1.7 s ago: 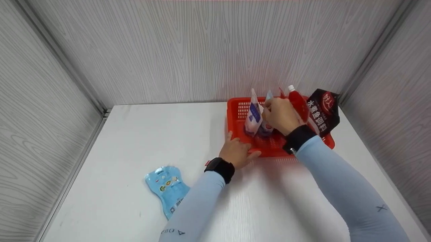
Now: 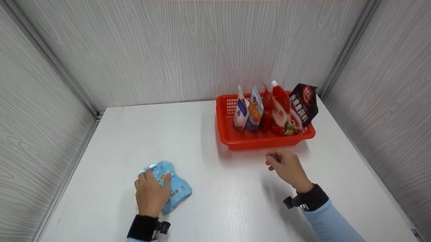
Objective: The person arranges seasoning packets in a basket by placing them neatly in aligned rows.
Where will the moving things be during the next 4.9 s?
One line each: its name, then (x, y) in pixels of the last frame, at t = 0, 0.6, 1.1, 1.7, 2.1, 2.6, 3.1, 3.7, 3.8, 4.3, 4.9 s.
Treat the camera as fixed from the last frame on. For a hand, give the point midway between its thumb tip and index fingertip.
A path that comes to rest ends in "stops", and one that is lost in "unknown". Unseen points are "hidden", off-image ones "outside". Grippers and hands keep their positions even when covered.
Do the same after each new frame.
light blue Heinz salad dressing pouch: (168, 186) (167, 185) (167, 185) (185, 182) (209, 182) (228, 185) (229, 184) (229, 183) (229, 181) (233, 171) (239, 171)
left hand: (159, 169) (155, 176) (157, 178) (176, 175) (200, 174) (218, 175) (224, 183) (226, 179) (227, 178) (230, 170) (237, 171)
right hand: (263, 154) (262, 162) (261, 165) (259, 165) (254, 167) (252, 170) (251, 170) (251, 170) (251, 170) (246, 164) (244, 167)

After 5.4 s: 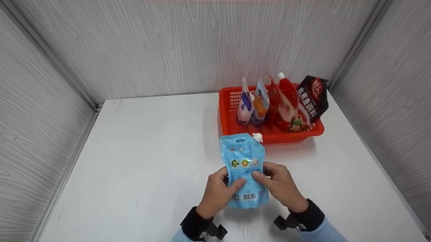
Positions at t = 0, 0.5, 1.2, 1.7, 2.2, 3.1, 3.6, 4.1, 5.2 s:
light blue Heinz salad dressing pouch: (244, 171) (253, 161) (239, 169) (239, 168) (246, 171) (246, 169) (248, 170) (248, 172) (256, 163)
left hand: (241, 170) (239, 165) (244, 168) (239, 167) (246, 173) (246, 172) (247, 172) (247, 174) (217, 130)
right hand: (250, 166) (256, 159) (241, 165) (248, 159) (249, 156) (252, 142) (250, 146) (252, 150) (256, 148)

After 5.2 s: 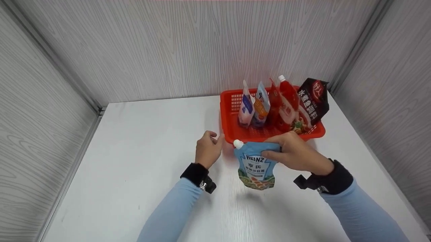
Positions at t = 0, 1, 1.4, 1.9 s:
light blue Heinz salad dressing pouch: (257, 165) (260, 160) (263, 144) (256, 109)
left hand: (218, 133) (241, 138) stops
right hand: (256, 150) (259, 145) (260, 129) (255, 94)

